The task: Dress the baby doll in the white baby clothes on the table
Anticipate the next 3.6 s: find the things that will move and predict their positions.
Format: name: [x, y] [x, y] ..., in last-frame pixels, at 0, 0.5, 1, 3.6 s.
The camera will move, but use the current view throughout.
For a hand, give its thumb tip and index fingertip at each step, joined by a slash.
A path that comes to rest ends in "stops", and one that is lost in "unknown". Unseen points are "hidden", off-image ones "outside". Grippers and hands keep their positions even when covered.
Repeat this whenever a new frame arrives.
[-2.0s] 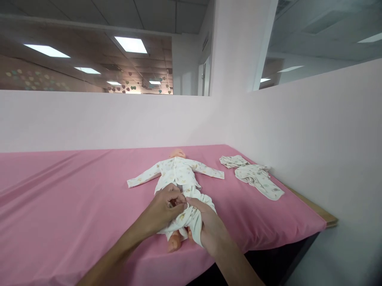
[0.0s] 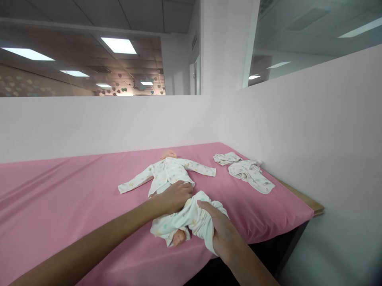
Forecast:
white patterned baby pants: [192, 218] [197, 216] [195, 216] [186, 213]
left hand: [185, 198]/[184, 204] [199, 226]/[196, 211] [204, 220]/[201, 227] [182, 193]/[183, 194]

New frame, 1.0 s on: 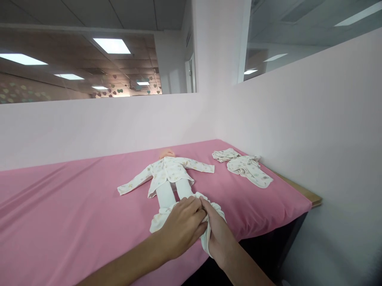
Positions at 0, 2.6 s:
white patterned baby pants: [194, 213] [185, 210]
left hand: [203, 217]/[200, 223] [181, 191]/[182, 192]

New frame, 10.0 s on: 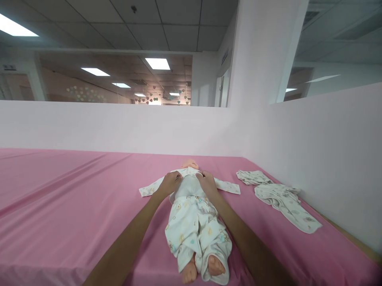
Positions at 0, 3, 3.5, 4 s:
white long-sleeved baby shirt: [190, 172] [191, 182] [190, 171] [190, 173]
left hand: [182, 177]/[183, 180] [182, 193]/[178, 194] unknown
right hand: [198, 173]/[197, 177] [204, 189]/[202, 187] [201, 169]/[202, 172] [209, 181]/[208, 181]

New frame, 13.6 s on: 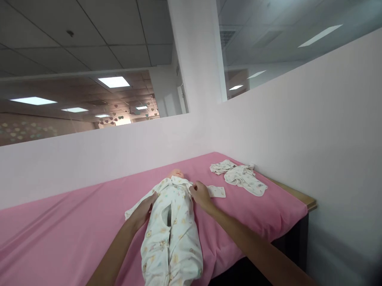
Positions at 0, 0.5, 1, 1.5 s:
right hand: [192, 188]/[193, 191] [197, 208]/[197, 208] [189, 202]/[188, 209] [196, 209]/[194, 209]

